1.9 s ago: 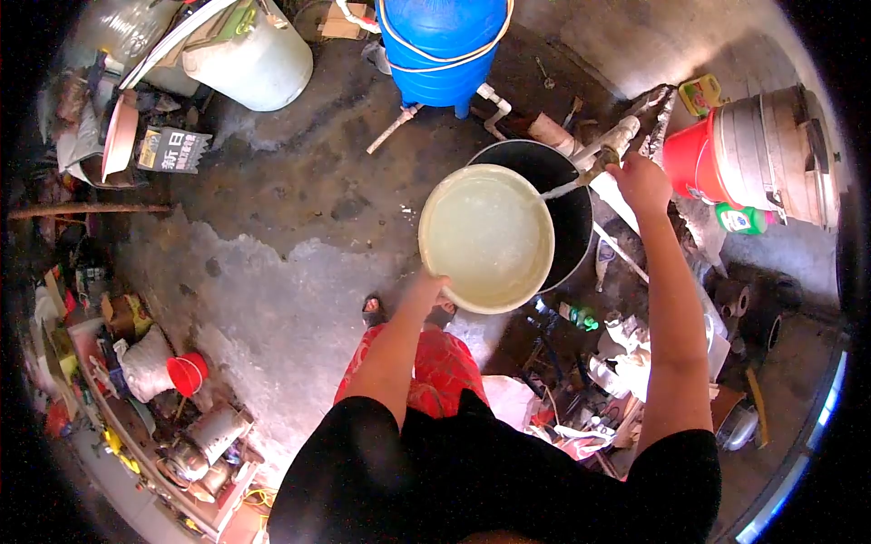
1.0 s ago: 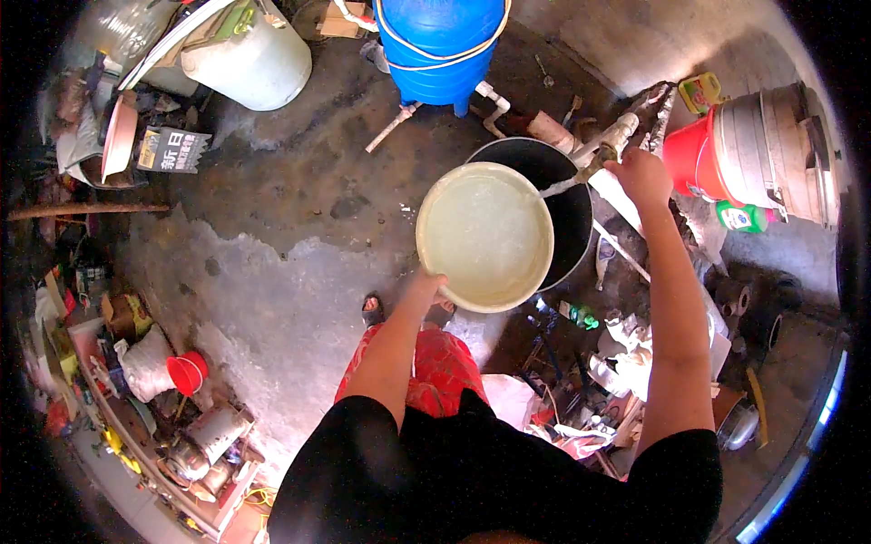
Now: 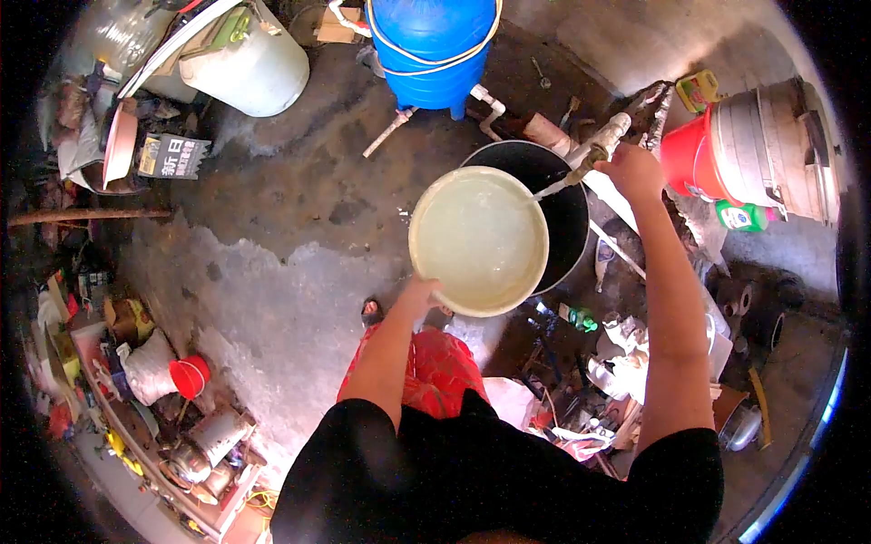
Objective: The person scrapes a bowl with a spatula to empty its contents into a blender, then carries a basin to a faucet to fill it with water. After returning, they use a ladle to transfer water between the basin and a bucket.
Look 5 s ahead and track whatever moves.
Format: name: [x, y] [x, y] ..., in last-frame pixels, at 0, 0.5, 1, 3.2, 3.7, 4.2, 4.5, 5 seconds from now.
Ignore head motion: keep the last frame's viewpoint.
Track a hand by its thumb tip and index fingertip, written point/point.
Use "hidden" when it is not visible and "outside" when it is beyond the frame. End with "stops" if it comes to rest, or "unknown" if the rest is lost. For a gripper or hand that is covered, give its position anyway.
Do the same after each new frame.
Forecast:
cream plastic basin: [479, 241] [478, 240] [479, 241] [378, 315] [248, 438] [241, 528] outside outside
left hand: [440, 282]/[436, 268] [439, 286]/[436, 271] [440, 280]/[434, 270] [367, 369]/[360, 354] [276, 477]/[274, 468] [276, 541]/[274, 534] outside outside
right hand: [599, 167]/[618, 165] [598, 167]/[617, 165] [600, 168]/[617, 166] [432, 274]/[435, 261] [212, 378]/[224, 384] [190, 504]/[206, 508] [215, 543]/[229, 543] outside

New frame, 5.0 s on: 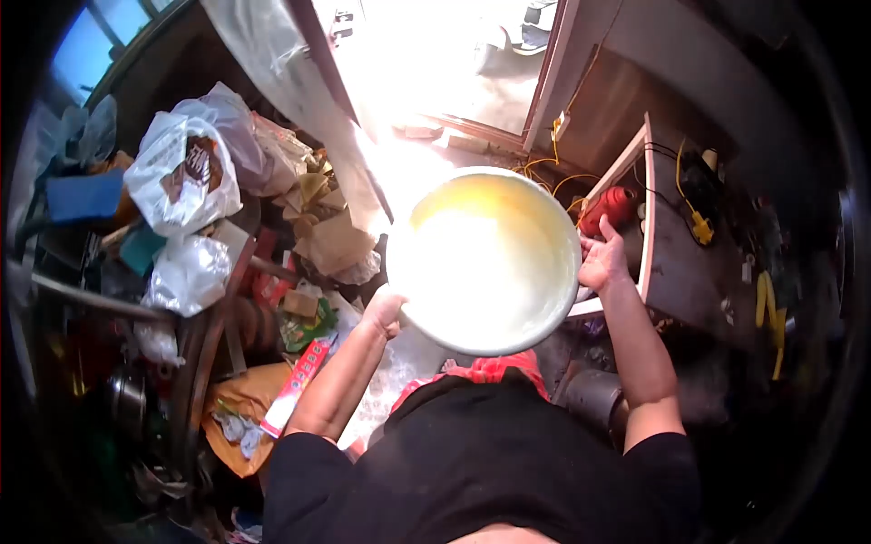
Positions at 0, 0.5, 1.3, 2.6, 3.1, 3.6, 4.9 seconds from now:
cream plastic basin: [483, 261] [471, 64] outside [579, 2] [613, 7] [631, 13] [637, 33]
left hand: [413, 298]/[420, 286] [426, 115]/[426, 113] [442, 9]/[441, 12] [551, 3]/[552, 5] [584, 7]/[585, 10] [607, 12]/[607, 17] [624, 26]/[622, 29]
right hand: [604, 216]/[565, 233] [535, 39]/[514, 56] [524, 1]/[510, 7] [617, 17]/[608, 19] [642, 21]/[634, 19] [655, 26]/[647, 21] [659, 46]/[654, 46]

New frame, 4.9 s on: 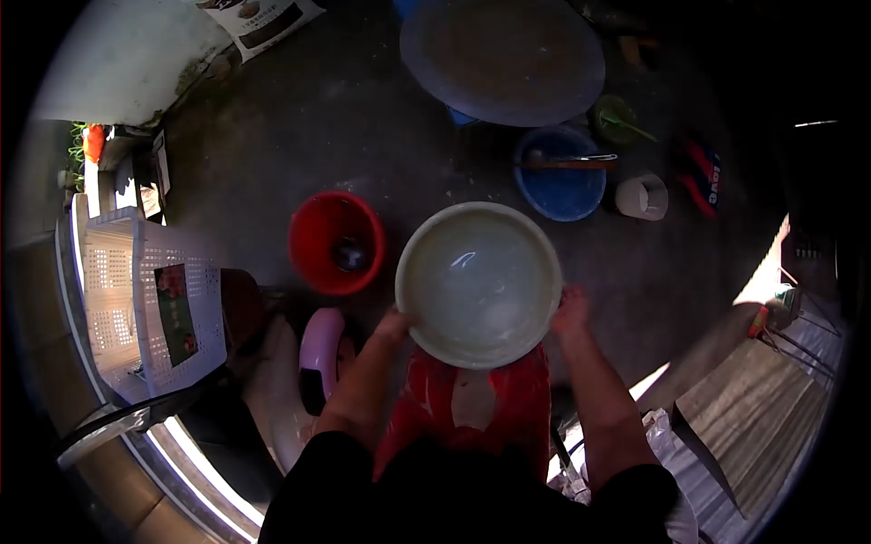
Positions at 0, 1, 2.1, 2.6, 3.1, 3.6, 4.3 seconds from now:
cream plastic basin: [478, 284] [468, 220] stops
steel water dipper: [350, 253] [350, 253] [342, 256] [320, 230] [358, 203] [446, 191] [460, 209]
long-handled steel ladle: hidden [337, 240] [330, 262] [331, 265] [340, 257] [345, 257] [350, 230]
left hand: [419, 321]/[418, 302] [428, 239]/[428, 240] [331, 277]/[335, 270] [348, 302]/[343, 285] [341, 285]/[340, 270] [338, 284]/[336, 276] [359, 250]/[362, 242]
right hand: [580, 285]/[558, 281] [527, 218]/[523, 222] [355, 232]/[354, 226] [359, 222]/[360, 220] [406, 225]/[411, 220] [484, 226]/[490, 223] [489, 250]/[494, 246]

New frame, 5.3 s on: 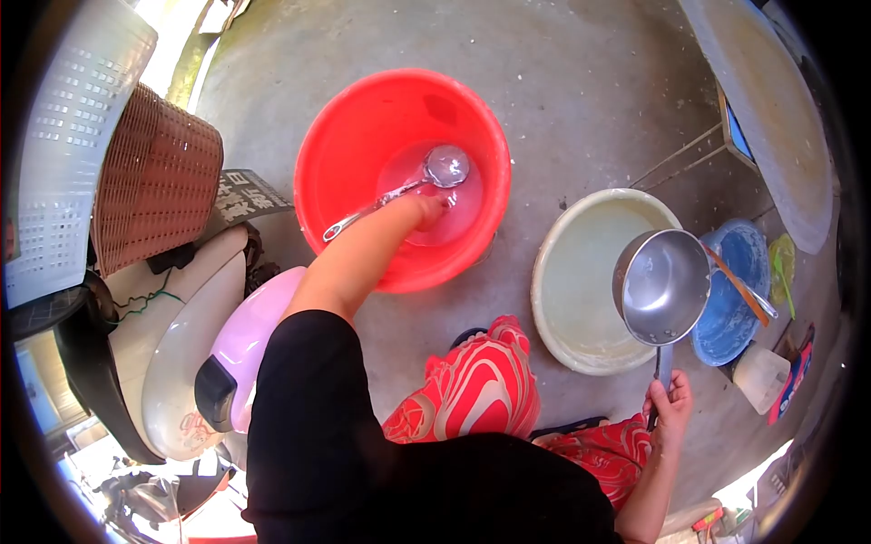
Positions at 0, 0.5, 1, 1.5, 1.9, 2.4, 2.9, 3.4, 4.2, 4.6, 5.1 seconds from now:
steel water dipper: [663, 287] [660, 289] [659, 290] [661, 290] [659, 290] [672, 286] [757, 345] [676, 274] [661, 290] [598, 195] [455, 131]
long-handled steel ladle: [422, 180] [422, 180] [422, 180] [422, 180] [446, 170] [410, 194] stops
left hand: [430, 224]/[443, 214] [437, 219]/[450, 212] [434, 223]/[447, 210] [436, 225]/[446, 200] [440, 197]/[449, 188] [486, 116]/[491, 82] [656, 240]/[683, 188] [684, 377]/[700, 344] [638, 448]/[642, 437] [626, 440]/[632, 427] [625, 435]/[634, 423]
right hand: [656, 381]/[662, 378] [653, 383]/[661, 379] [653, 383]/[660, 381] [654, 383]/[661, 381] [654, 382]/[661, 380] [668, 386]/[675, 380] [719, 432]/[719, 422] [681, 343]/[689, 325] [680, 377]/[672, 365] [669, 359]/[662, 307] [578, 263]/[575, 207]

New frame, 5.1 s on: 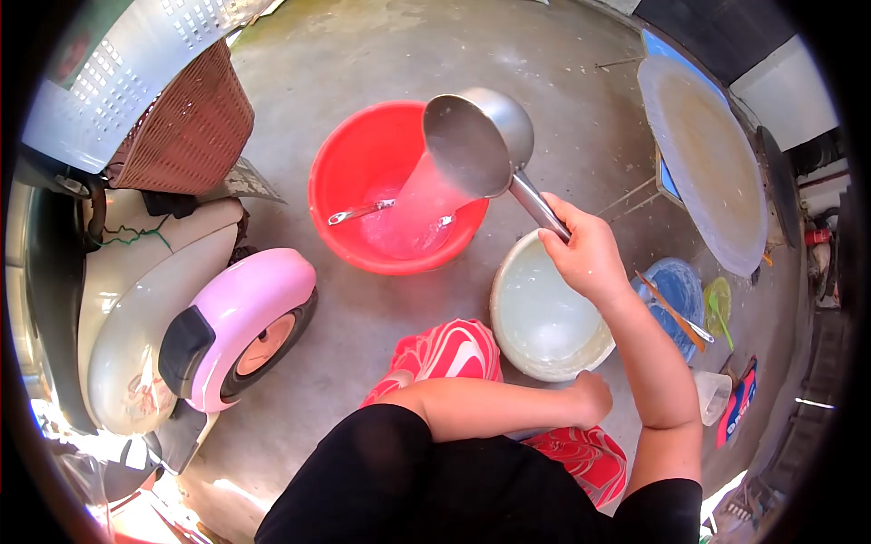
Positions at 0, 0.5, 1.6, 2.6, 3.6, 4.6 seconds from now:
steel water dipper: [478, 143] [448, 131] [591, 315] [746, 419] [754, 425] [580, 309]
left hand: [582, 418]/[588, 409] [585, 406]/[591, 393] [560, 420]/[557, 408] [562, 407]/[560, 393] [563, 406]/[561, 391] [558, 419]/[559, 405]
right hand: [548, 236]/[546, 202] [553, 234]/[545, 194] [611, 374]/[605, 365] [716, 455]/[718, 451] [715, 461]/[729, 455] [603, 351]/[601, 337]

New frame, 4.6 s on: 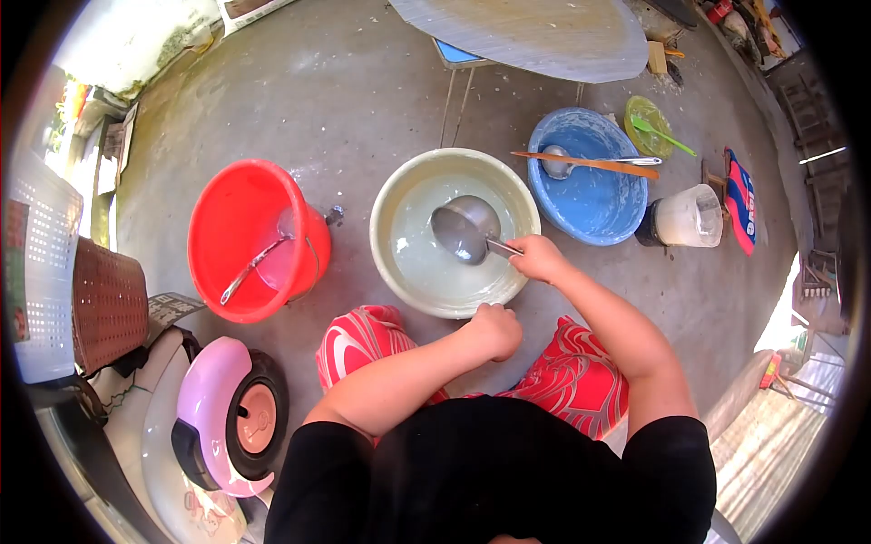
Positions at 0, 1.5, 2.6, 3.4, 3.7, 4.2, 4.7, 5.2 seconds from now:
steel water dipper: [465, 230] [754, 236] [735, 184] [240, 208] [234, 205] [266, 248] [283, 230] [283, 230]
left hand: [508, 349]/[503, 333] [504, 335]/[497, 321] [501, 330]/[497, 328] [537, 317]/[536, 291] [533, 308]/[541, 285] [524, 322]/[534, 304] [493, 333]/[490, 320] [526, 321]/[529, 294]
right hand: [518, 253]/[510, 241] [744, 288]/[747, 273] [740, 268]/[739, 248] [299, 242]/[270, 221] [280, 236]/[258, 216] [256, 273]/[259, 261] [581, 227]/[575, 231] [643, 288]/[632, 280]

